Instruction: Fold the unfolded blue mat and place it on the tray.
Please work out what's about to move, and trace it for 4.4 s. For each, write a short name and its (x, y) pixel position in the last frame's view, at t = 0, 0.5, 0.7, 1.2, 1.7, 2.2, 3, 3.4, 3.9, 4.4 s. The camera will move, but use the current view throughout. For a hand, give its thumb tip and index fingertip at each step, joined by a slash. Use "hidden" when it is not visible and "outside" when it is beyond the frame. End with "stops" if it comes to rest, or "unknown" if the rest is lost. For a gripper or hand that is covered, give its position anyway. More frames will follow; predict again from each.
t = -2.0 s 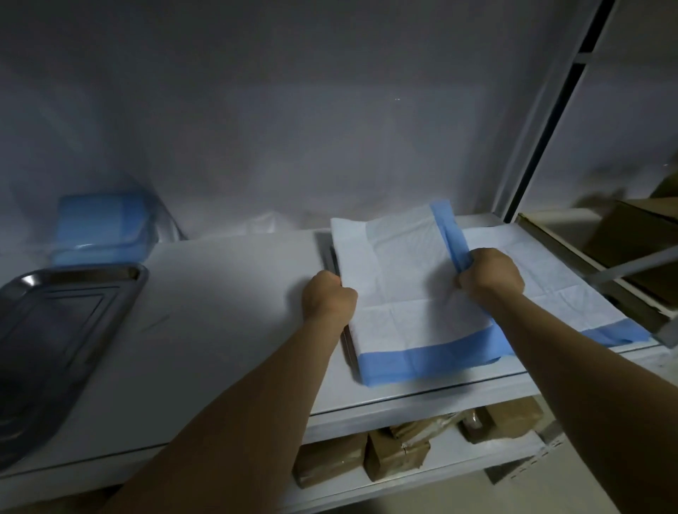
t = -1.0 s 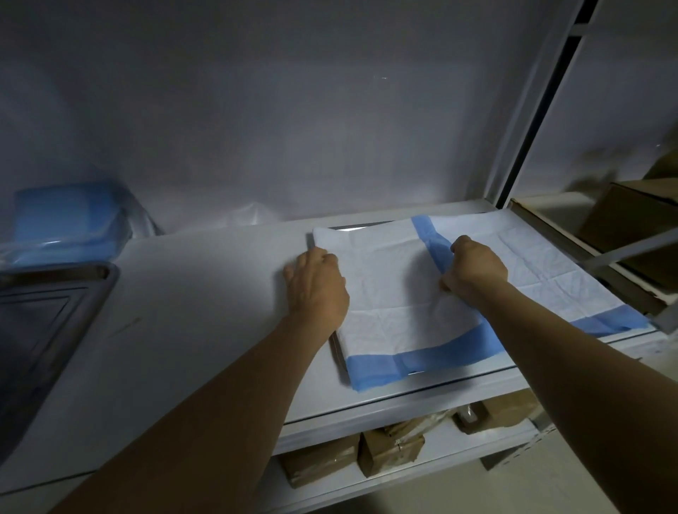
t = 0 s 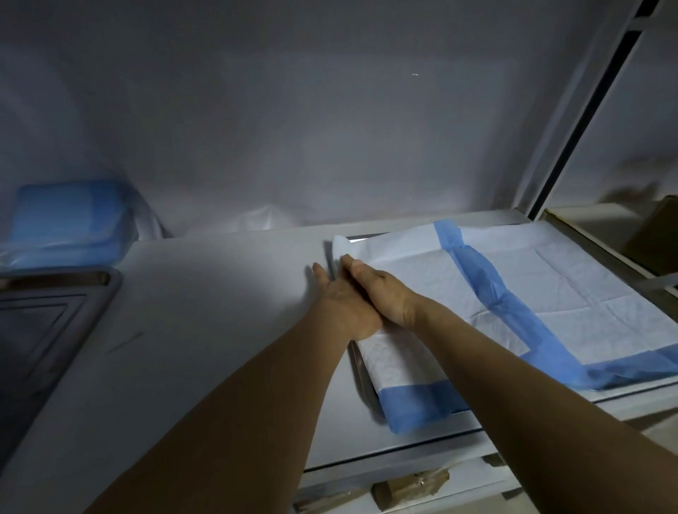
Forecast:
white and blue absorbent mat: (436, 297) (422, 324) (424, 326) (417, 320) (410, 301) (406, 295) (408, 292) (411, 286) (439, 271) (439, 271)
left hand: (377, 303)/(373, 271) (384, 293)/(364, 265) (384, 294)/(368, 264) (384, 293)/(362, 268) (399, 373)/(384, 336) (401, 372)/(386, 334) (425, 385)/(380, 313) (412, 380)/(386, 322) (320, 393)/(313, 349) (56, 348)/(67, 345)
right hand: (347, 258)/(337, 265) (396, 264)/(398, 248) (383, 263)/(382, 253) (405, 297)/(408, 269) (401, 302)/(406, 283) (435, 343)/(439, 309) (435, 370)/(467, 343) (428, 380)/(464, 338) (366, 375)/(367, 348) (153, 313)/(157, 301)

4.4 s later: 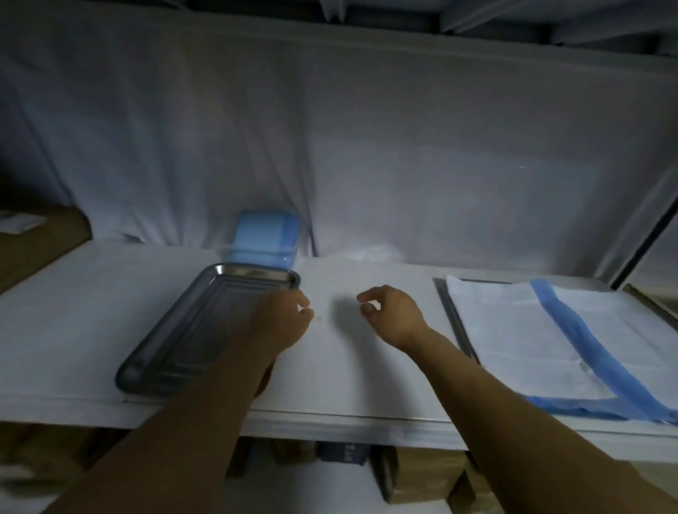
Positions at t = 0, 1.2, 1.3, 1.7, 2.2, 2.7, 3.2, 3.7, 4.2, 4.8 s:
white and blue absorbent mat: (265, 240) (265, 240) (265, 240) (272, 239) (274, 239) (271, 212) (302, 240) (336, 309) (362, 325) (337, 353)
left hand: (307, 312)/(304, 312) (239, 232)/(234, 231) (240, 234)/(234, 232) (244, 238)/(233, 234) (248, 239)/(241, 235) (249, 213)/(239, 213) (270, 241)/(272, 247) (281, 304)/(277, 303) (320, 334)/(325, 333) (315, 328)/(340, 337)
right hand: (365, 302)/(358, 296) (313, 249)/(316, 239) (311, 251)/(315, 241) (306, 255)/(314, 243) (296, 258)/(305, 243) (304, 263)/(319, 246) (349, 235)/(336, 244) (373, 311)/(373, 318) (410, 324)/(406, 337) (342, 359)/(381, 325)

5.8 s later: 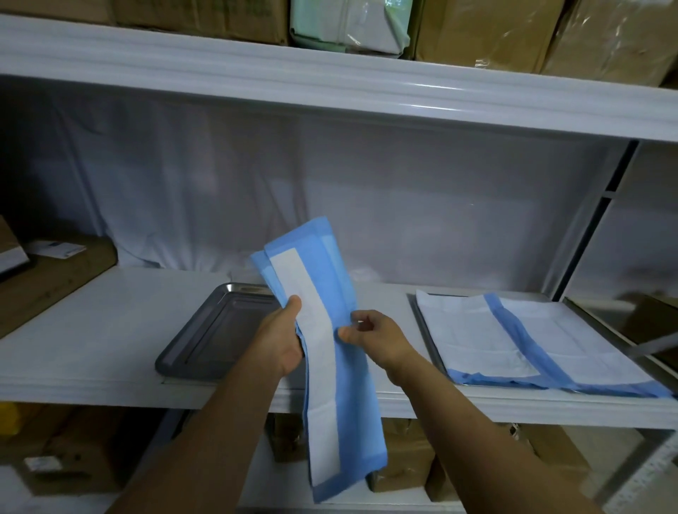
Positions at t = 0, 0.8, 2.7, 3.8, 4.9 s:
white and blue absorbent mat: (331, 355) (339, 380) (352, 388) (328, 286) (335, 349)
left hand: (299, 296)/(316, 303) (272, 315)/(265, 317) (260, 311)/(263, 304) (262, 269)/(265, 272) (210, 317)/(196, 303)
right hand: (336, 330)/(347, 318) (388, 317)/(390, 328) (421, 294)/(415, 288) (379, 300)/(366, 298) (282, 350)/(302, 347)

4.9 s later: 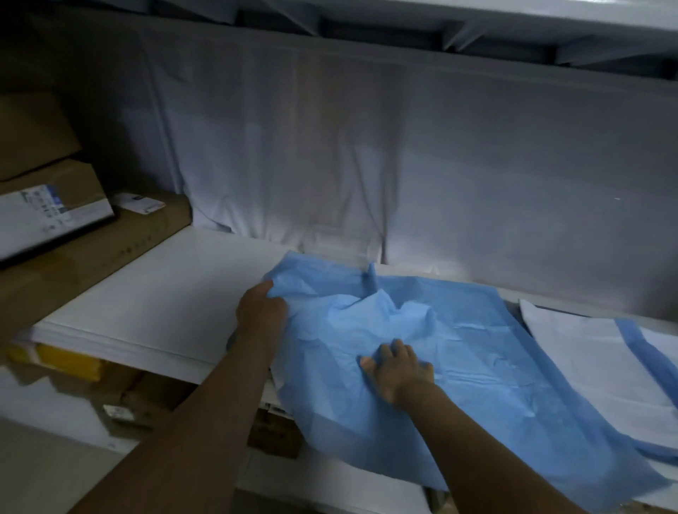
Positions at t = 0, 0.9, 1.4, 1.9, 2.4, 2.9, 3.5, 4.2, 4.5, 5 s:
white and blue absorbent mat: (429, 366) (447, 397) (483, 393) (460, 391) (440, 390) (446, 369) (443, 370) (446, 375) (449, 367) (454, 366)
left hand: (289, 305)/(273, 283) (405, 293)/(402, 245) (550, 357)/(507, 310) (431, 390)/(404, 352) (397, 313)/(382, 308) (411, 299)/(417, 285) (414, 320)/(406, 303) (418, 314)/(415, 302) (456, 375)/(444, 361) (496, 452)/(508, 425)
right hand: (363, 353)/(381, 349) (440, 292)/(424, 300) (511, 320)/(492, 339) (514, 360)/(512, 364) (435, 318)/(437, 306) (437, 255)/(440, 244) (451, 236)/(441, 235) (457, 296)/(451, 283) (503, 354)/(487, 342) (563, 437)/(550, 423)

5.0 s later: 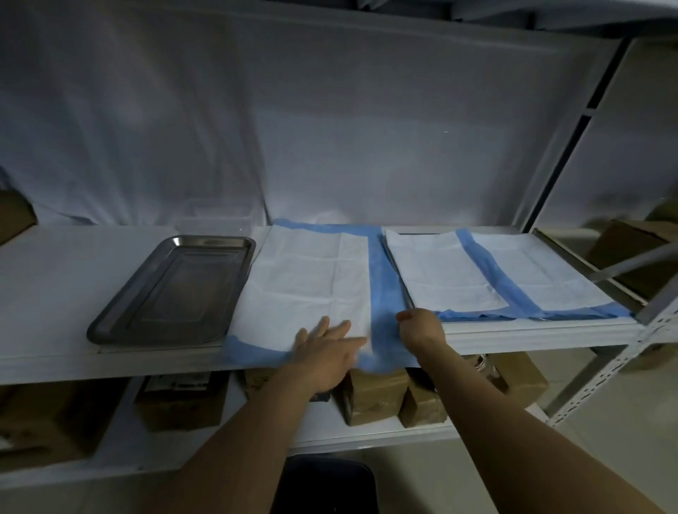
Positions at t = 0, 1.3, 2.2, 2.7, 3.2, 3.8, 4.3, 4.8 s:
left hand: (353, 349)/(365, 327) (352, 341)/(328, 328) (327, 327)/(319, 307) (304, 324)/(299, 315) (283, 324)/(281, 318) (292, 299)/(274, 290) (320, 395)/(306, 324) (225, 329)/(251, 318)
right hand: (403, 324)/(399, 318) (395, 323)/(402, 320) (386, 322)/(400, 305) (365, 312)/(368, 289) (320, 331)/(328, 325) (337, 312)/(340, 293) (326, 338)/(337, 314) (400, 323)/(394, 317)

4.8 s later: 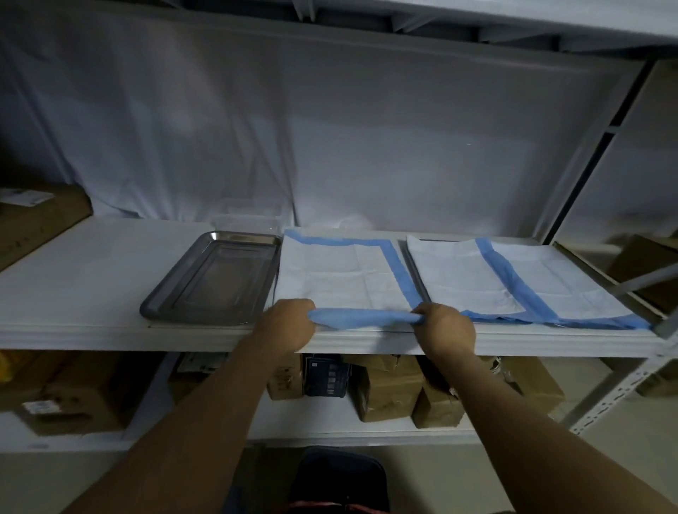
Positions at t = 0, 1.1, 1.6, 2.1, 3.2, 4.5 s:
left hand: (259, 314)/(281, 307) (318, 287)/(305, 281) unknown
right hand: (419, 318)/(414, 312) (412, 265)/(418, 271) (399, 255)/(403, 256) (396, 248)/(400, 249) (332, 252)/(336, 246) (371, 306)/(399, 303)

